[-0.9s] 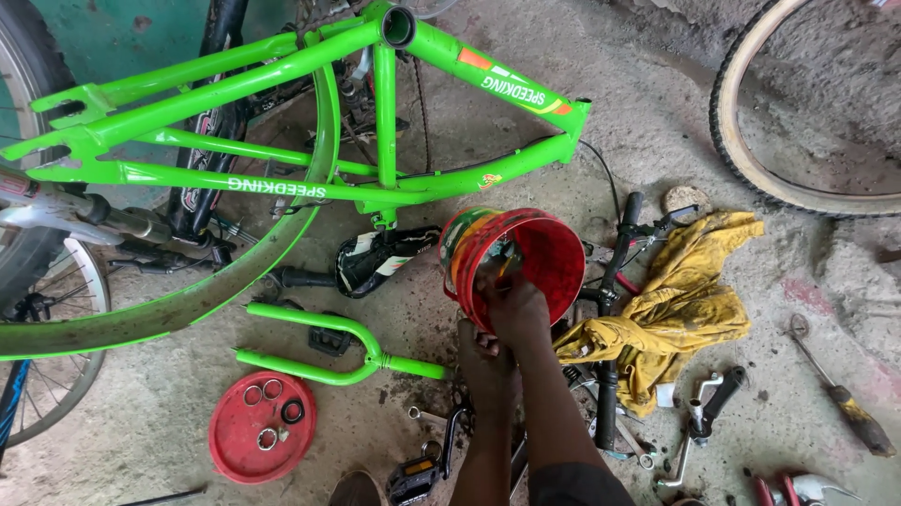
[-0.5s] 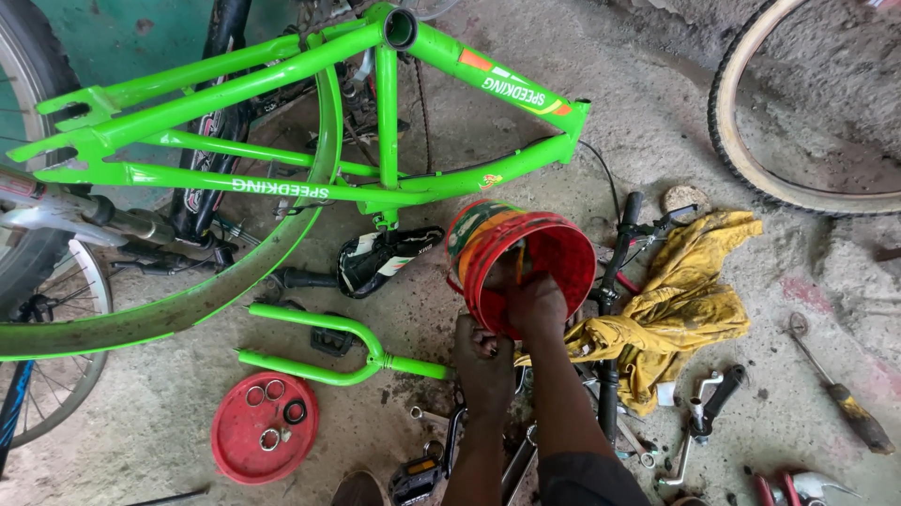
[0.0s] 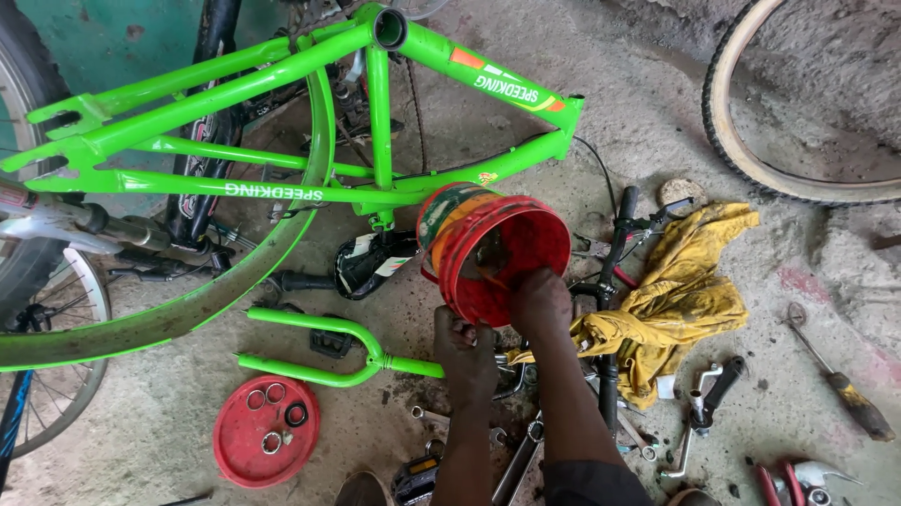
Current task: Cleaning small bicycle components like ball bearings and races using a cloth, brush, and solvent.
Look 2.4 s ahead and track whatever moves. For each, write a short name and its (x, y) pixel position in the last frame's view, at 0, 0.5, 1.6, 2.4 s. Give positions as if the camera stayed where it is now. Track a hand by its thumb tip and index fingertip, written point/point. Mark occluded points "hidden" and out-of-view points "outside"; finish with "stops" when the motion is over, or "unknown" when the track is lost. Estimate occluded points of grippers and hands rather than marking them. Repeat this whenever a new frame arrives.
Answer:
thin yellow-handled brush: (494, 280) (465, 278) (485, 284) (463, 280)
right hand: (515, 293)/(534, 298) (495, 292)/(493, 291) (511, 291)/(524, 298) (491, 298)/(484, 295)

